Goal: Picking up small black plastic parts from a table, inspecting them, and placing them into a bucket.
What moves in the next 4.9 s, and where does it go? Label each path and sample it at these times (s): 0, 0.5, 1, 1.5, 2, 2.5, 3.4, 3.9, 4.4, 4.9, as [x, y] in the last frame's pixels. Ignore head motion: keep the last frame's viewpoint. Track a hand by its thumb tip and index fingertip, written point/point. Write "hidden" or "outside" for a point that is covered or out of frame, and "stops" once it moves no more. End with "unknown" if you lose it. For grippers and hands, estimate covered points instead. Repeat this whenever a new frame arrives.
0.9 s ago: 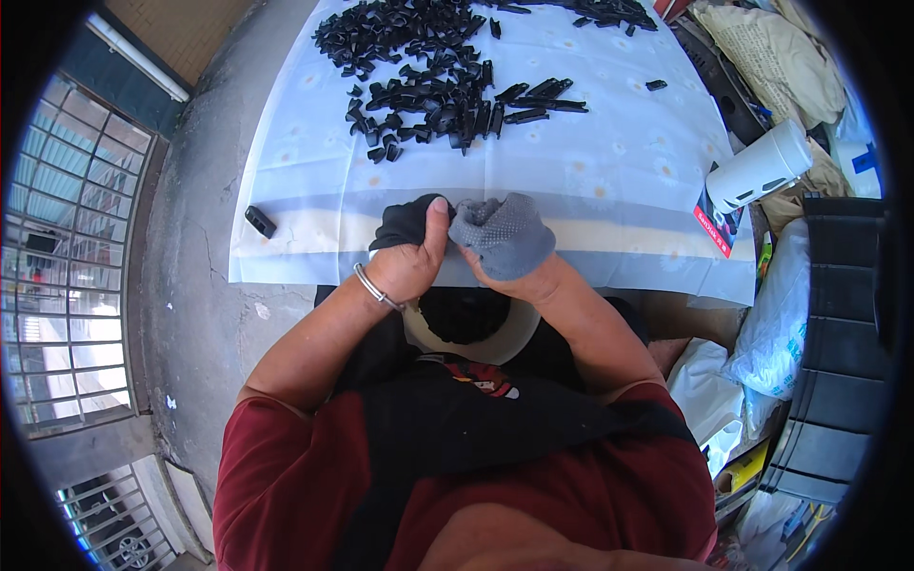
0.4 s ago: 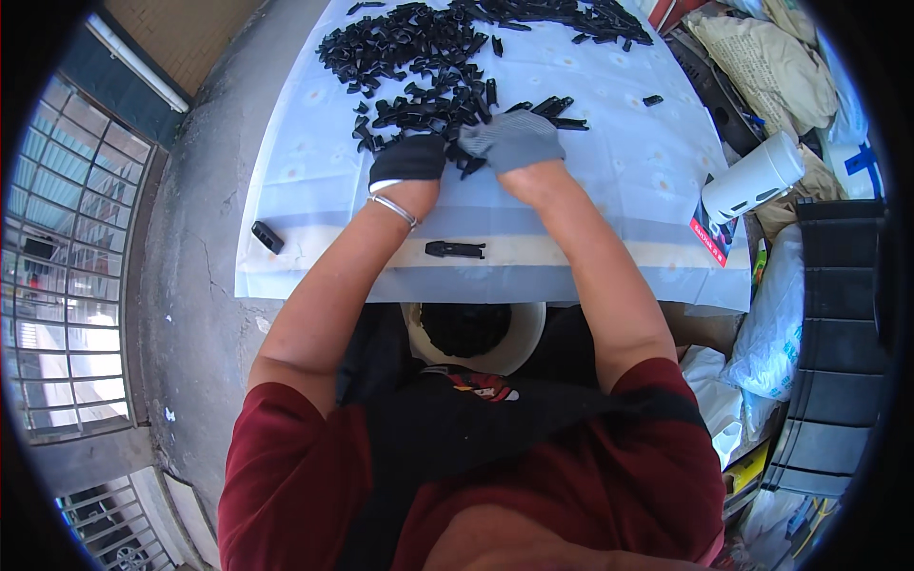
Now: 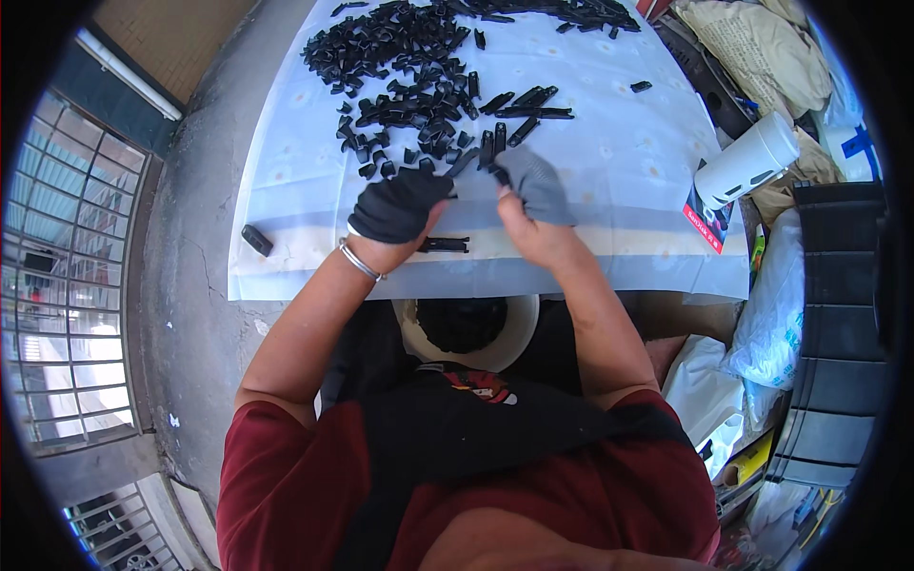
long black plastic clip: [498, 174] [468, 208] [447, 214] [449, 211] hidden hidden hidden hidden hidden hidden
long black plastic clip: [461, 163] [461, 163] [461, 163] [461, 163] [461, 163] hidden hidden [474, 192] [467, 217] [466, 222]
left hand: [437, 203]/[440, 184] [439, 206]/[444, 213] [431, 197]/[437, 221] [427, 187]/[428, 229] [438, 216]/[433, 239] [406, 171]/[407, 163] [370, 182]/[379, 170] [422, 202]/[415, 191] [444, 205]/[456, 188] [449, 214]/[446, 214]
right hand: [506, 184]/[502, 164] [453, 230]/[460, 202] [474, 233]/[470, 211] [480, 241]/[467, 223] [450, 260]/[443, 242] [474, 171]/[460, 158] [487, 166]/[495, 150] [476, 198]/[477, 178] [462, 222]/[462, 199] [456, 237]/[452, 211]

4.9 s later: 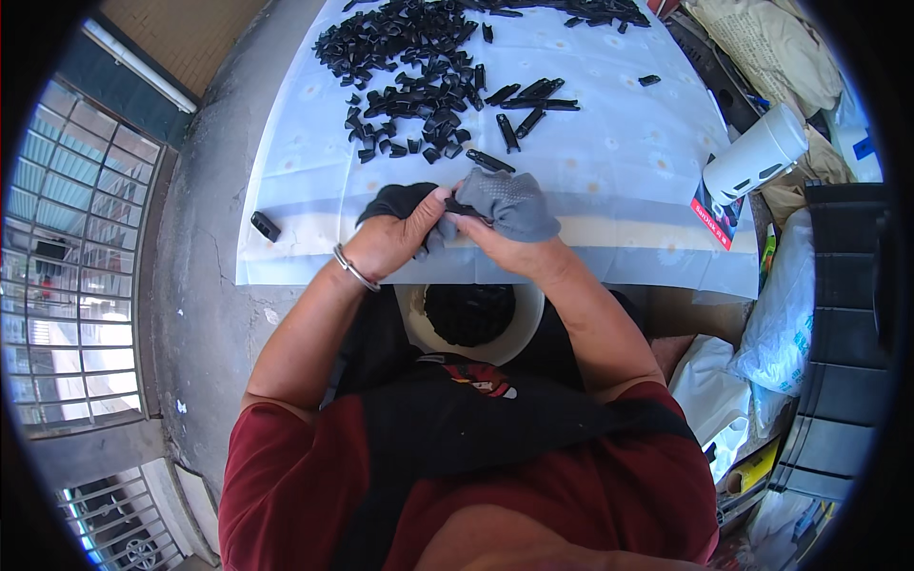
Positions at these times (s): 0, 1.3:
left hand: [450, 202]/[449, 204] [432, 200]/[418, 203]
right hand: [457, 225]/[453, 200] [459, 246]/[453, 225]

